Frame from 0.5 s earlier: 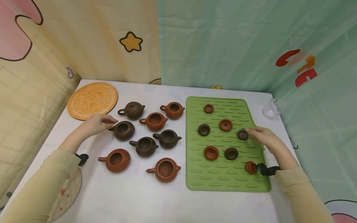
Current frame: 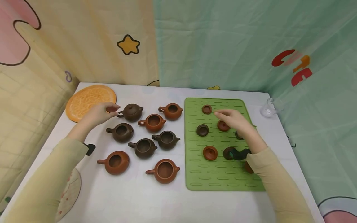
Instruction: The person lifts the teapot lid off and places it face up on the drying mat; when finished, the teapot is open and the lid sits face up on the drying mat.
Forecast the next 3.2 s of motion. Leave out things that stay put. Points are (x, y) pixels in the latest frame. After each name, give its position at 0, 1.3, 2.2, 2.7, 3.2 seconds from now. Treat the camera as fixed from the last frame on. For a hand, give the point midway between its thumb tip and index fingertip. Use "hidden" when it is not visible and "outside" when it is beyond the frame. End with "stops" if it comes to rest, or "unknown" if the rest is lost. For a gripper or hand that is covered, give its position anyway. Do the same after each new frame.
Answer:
dark brown teapot lid: (132, 108) (131, 109) (133, 97) (190, 94) (228, 101)
right hand: (214, 112) (127, 107) (134, 95) (190, 91) (233, 94)

